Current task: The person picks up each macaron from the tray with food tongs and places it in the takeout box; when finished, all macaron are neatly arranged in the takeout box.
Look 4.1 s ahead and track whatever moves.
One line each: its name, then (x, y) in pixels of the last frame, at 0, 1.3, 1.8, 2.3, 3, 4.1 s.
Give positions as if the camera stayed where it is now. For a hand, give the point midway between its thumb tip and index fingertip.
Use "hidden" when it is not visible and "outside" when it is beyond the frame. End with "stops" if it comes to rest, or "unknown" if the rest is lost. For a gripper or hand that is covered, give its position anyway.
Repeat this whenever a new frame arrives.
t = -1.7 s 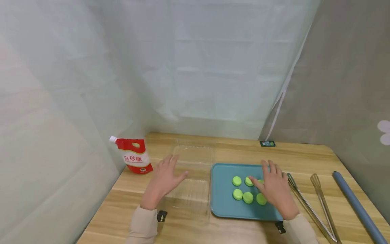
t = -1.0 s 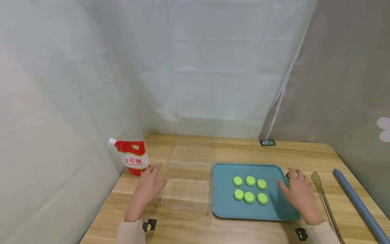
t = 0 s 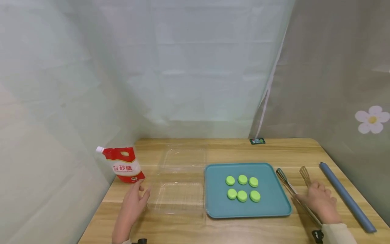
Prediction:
metal food tongs: (307, 195) (312, 191) (316, 186) (312, 183) (294, 186) (280, 190)
left hand: (140, 186) (140, 188) (140, 189) (142, 191) stops
right hand: (298, 193) (307, 195) (309, 194) (303, 185) (291, 195) (279, 199)

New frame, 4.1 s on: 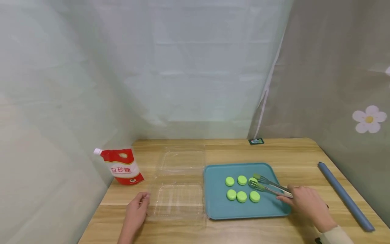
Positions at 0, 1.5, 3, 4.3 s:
metal food tongs: (282, 191) (258, 178) (210, 171) (192, 184)
green macaron: (253, 182) (229, 170) (182, 169) (166, 186)
right hand: (279, 199) (257, 187) (211, 180) (190, 192)

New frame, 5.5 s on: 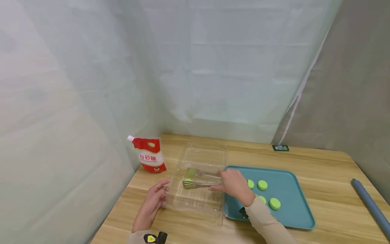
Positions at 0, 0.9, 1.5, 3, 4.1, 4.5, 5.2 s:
metal food tongs: (211, 180) (240, 171) (257, 176) (285, 195) (286, 194) (286, 192) (275, 184)
green macaron: (262, 185) (262, 185) (262, 185) (262, 185) (262, 182) (262, 179) (248, 174)
right hand: (209, 188) (236, 179) (254, 183) (284, 205) (284, 205) (285, 202) (273, 193)

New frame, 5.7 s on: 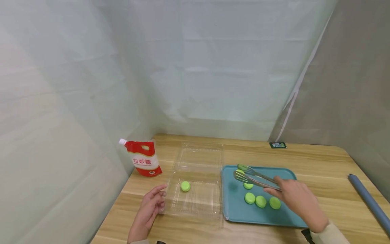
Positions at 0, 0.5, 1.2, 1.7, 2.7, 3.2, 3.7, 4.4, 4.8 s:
metal food tongs: (267, 182) (255, 179) (237, 180) (226, 181) (219, 184) (220, 184) (219, 184) (219, 183) (228, 182)
green macaron: (239, 174) (227, 172) (211, 175) (202, 179) (197, 184) stops
right hand: (266, 192) (254, 189) (236, 190) (225, 190) (218, 193) (219, 192) (218, 192) (219, 191) (226, 190)

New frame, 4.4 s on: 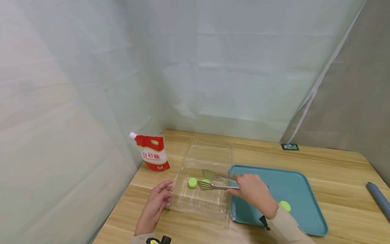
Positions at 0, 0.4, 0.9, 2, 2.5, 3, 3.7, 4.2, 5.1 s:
metal food tongs: (227, 183) (236, 182) (247, 183) (275, 190) (283, 193) (283, 194) (283, 192) (279, 188) (266, 183)
green macaron: (257, 186) (257, 186) (257, 186) (257, 186) (257, 186) (257, 186) (258, 182) (252, 177) (239, 173)
right hand: (226, 191) (233, 190) (246, 193) (272, 198) (280, 203) (281, 205) (281, 203) (277, 199) (264, 192)

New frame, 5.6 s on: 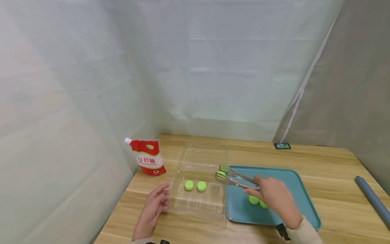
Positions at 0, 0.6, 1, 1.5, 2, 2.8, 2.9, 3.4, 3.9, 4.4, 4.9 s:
metal food tongs: (247, 182) (239, 184) (238, 183) (234, 184) (233, 182) (239, 181) (240, 180) (244, 180) (251, 183) (255, 189) (263, 194)
green macaron: (221, 176) (215, 180) (215, 183) (213, 185) stops
right hand: (244, 191) (238, 193) (235, 192) (230, 193) (230, 192) (234, 191) (236, 191) (242, 190) (247, 192) (251, 197) (258, 201)

